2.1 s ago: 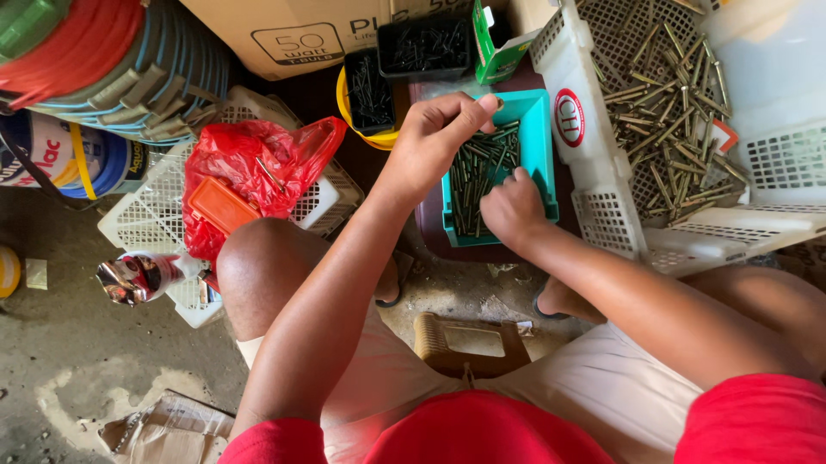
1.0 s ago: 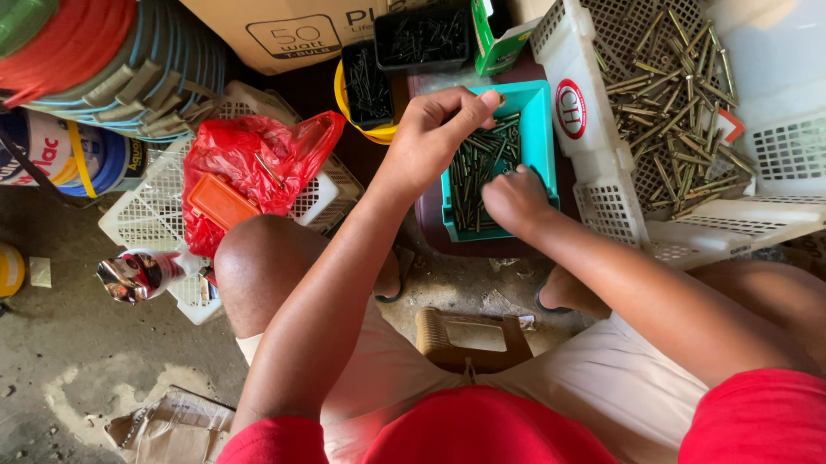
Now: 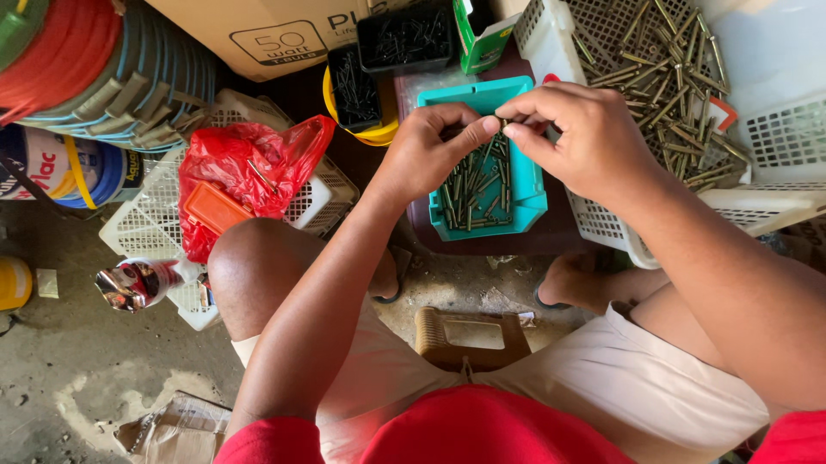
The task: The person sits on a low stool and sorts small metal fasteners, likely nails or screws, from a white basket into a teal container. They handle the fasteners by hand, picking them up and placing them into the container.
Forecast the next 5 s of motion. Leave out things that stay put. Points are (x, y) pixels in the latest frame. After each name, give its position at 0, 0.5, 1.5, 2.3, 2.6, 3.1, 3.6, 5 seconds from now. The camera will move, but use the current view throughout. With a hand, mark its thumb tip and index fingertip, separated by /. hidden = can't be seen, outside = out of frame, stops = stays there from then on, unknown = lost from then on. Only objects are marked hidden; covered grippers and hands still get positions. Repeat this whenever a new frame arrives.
left hand: (495, 123)/(479, 147) (503, 120)/(493, 154) (502, 126)/(485, 133) (507, 137)/(495, 133) (505, 132)/(489, 130) (501, 129)/(485, 129) (501, 126)/(486, 142) (503, 131)/(480, 156)
right hand: (510, 126)/(502, 115) (526, 122)/(522, 107) (523, 127)/(519, 109) (534, 107)/(530, 138) (532, 114)/(521, 124) (526, 126)/(524, 110) (524, 119)/(520, 111) (520, 130)/(517, 119)

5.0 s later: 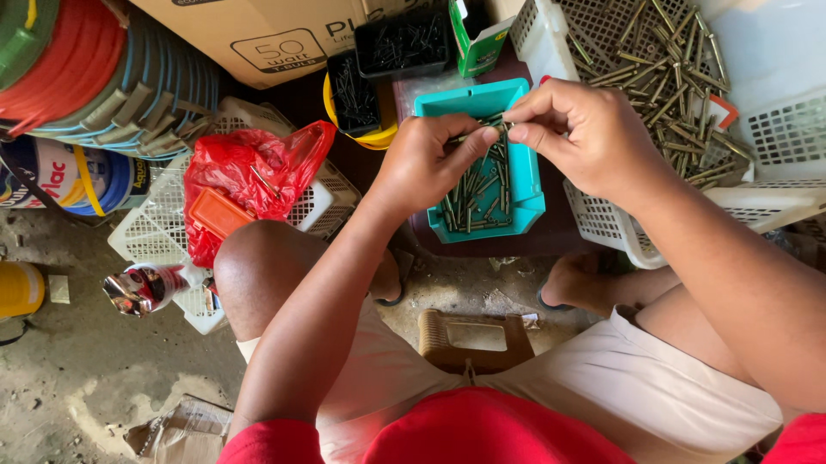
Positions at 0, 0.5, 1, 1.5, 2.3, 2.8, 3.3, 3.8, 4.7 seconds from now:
brass-coloured anchor bolt: (492, 125) (497, 131) (497, 126) (498, 133) (499, 134) (496, 132) (500, 134) (505, 130) (629, 53)
left hand: (494, 133)/(473, 157) (496, 139)/(473, 146) (494, 132)/(477, 157) (496, 143)/(472, 147) (498, 143)/(487, 137) (495, 142)/(480, 135) (496, 143)/(495, 132) (497, 142)/(494, 128) (504, 96)/(491, 74)
right hand: (512, 131)/(508, 120) (515, 123)/(515, 127) (516, 134)/(510, 115) (514, 129)/(523, 147) (523, 112)/(527, 187) (518, 133)/(519, 126) (515, 115)/(533, 144) (512, 146)/(521, 112) (660, 43)/(674, 35)

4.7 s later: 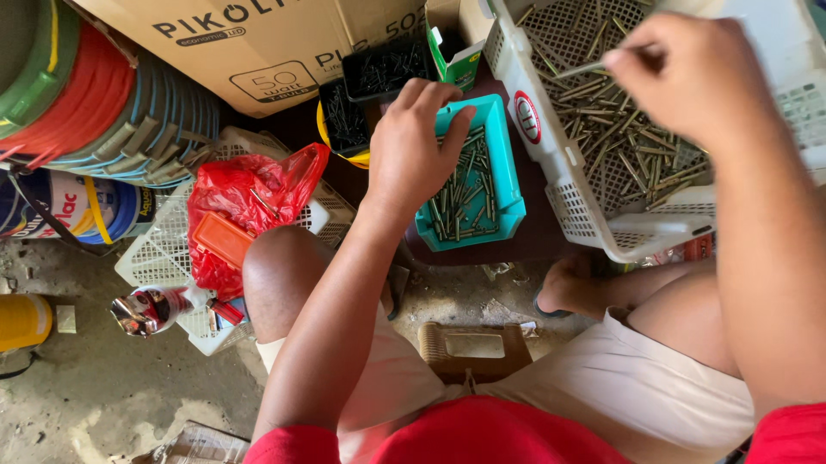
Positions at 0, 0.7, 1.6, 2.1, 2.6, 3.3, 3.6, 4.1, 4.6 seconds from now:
brass-coloured anchor bolt: hidden hidden (431, 142) (432, 138) (425, 107) (428, 109) (435, 110) (466, 114) (473, 119)
metal anchor sleeve: hidden hidden hidden hidden hidden hidden (462, 158) (515, 86) (516, 97)
left hand: (471, 110)/(459, 93) (427, 110)/(419, 114) (430, 154)/(420, 139) (426, 144)/(426, 143) (410, 137)/(410, 132) (412, 139)/(412, 134) (414, 137)/(417, 132) (435, 135)/(443, 133) (437, 140)/(447, 142)
right hand: (609, 58)/(621, 51) (478, 157)/(479, 168) (470, 131)/(467, 125) (463, 122)/(457, 91) (459, 189)/(471, 197) (466, 194)/(477, 205) (464, 164)/(463, 157) (519, 92)/(504, 86) (511, 103)/(495, 102)

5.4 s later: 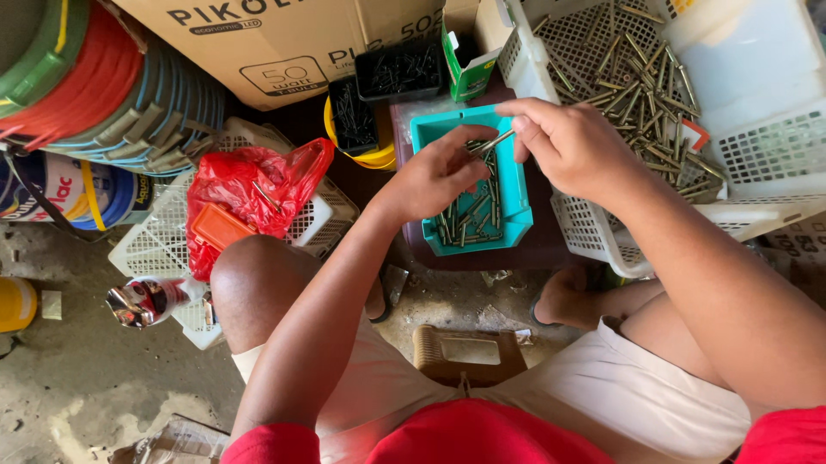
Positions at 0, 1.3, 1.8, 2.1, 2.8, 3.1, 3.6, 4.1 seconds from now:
brass-coloured anchor bolt: (493, 142) (442, 96) (442, 97) (445, 96) (445, 97) (442, 95) (440, 93) (465, 110)
left hand: (479, 167)/(496, 131) (424, 110)/(441, 120) (423, 112)/(441, 120) (427, 111)/(442, 119) (424, 112)/(441, 120) (422, 110)/(440, 119) (417, 107)/(437, 110) (445, 121)/(460, 134)
right hand: (518, 116)/(492, 110) (480, 198)/(486, 208) (467, 191)/(466, 186) (469, 206)/(452, 189) (472, 196)/(460, 177) (459, 195)/(473, 190) (451, 159)/(442, 133) (515, 85)/(518, 69)

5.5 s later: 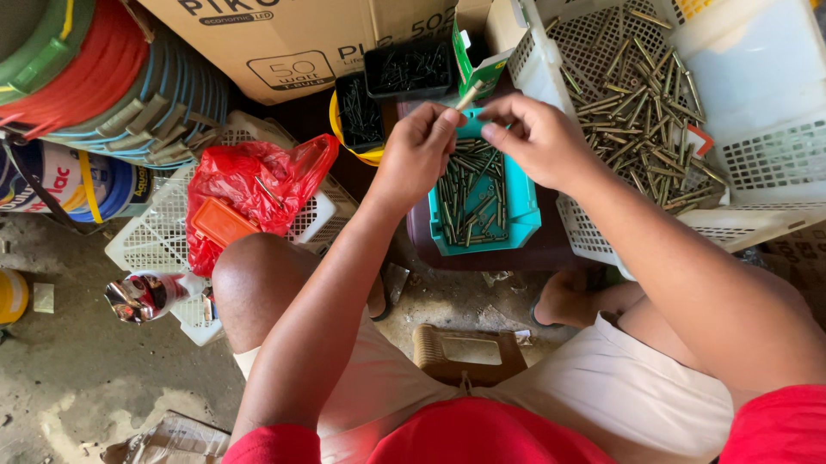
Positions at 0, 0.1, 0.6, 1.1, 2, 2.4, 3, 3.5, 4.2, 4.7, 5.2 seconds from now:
brass-coloured anchor bolt: (466, 99) (463, 95) (463, 98) (466, 99) (482, 125) (480, 128) (479, 129) (476, 110) (470, 109) (468, 114) (492, 147)
left hand: (450, 112)/(464, 126) (446, 112)/(459, 124) (443, 111)/(452, 126) (445, 113)/(455, 123) (463, 129)/(476, 140) (460, 131)/(470, 142) (461, 130)/(465, 148) (463, 122)/(471, 137) (454, 121)/(468, 130) (452, 117)/(465, 134) (475, 145)/(472, 164)
right hand: (487, 130)/(484, 115) (481, 150)/(480, 142) (479, 202)/(484, 211) (479, 197)/(481, 205) (510, 106)/(505, 117) (501, 112)/(501, 128) (495, 123)/(497, 118) (515, 98)/(502, 104) (488, 192)/(491, 203) (474, 167)/(484, 164) (524, 150)/(523, 142)

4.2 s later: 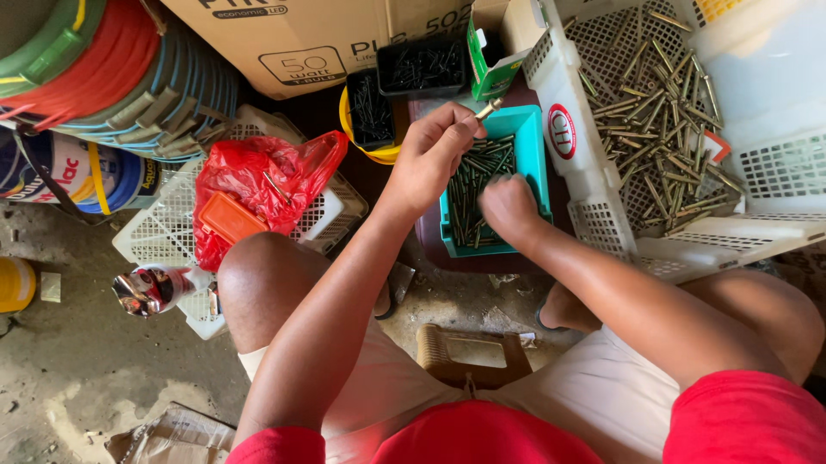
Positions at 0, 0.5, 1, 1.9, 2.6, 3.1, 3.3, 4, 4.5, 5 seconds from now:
brass-coloured anchor bolt: (487, 111) (484, 116) (508, 150) (511, 159) (510, 147) (496, 130) (495, 131) (487, 126) stops
left hand: (470, 122)/(483, 132) (468, 119)/(481, 136) (490, 148)/(486, 166) (492, 161)/(485, 172) (489, 151)/(489, 165) (473, 135)/(475, 159) (474, 136)/(474, 158) (465, 131)/(468, 153) stops
right hand: (498, 193)/(501, 205) (487, 169)/(496, 166) (541, 155)/(541, 146) (535, 160)/(535, 154) (541, 153)/(544, 136) (551, 166)/(548, 157) (549, 167)/(545, 162) (514, 178)/(514, 170) (492, 220)/(501, 231) (487, 217)/(484, 221)

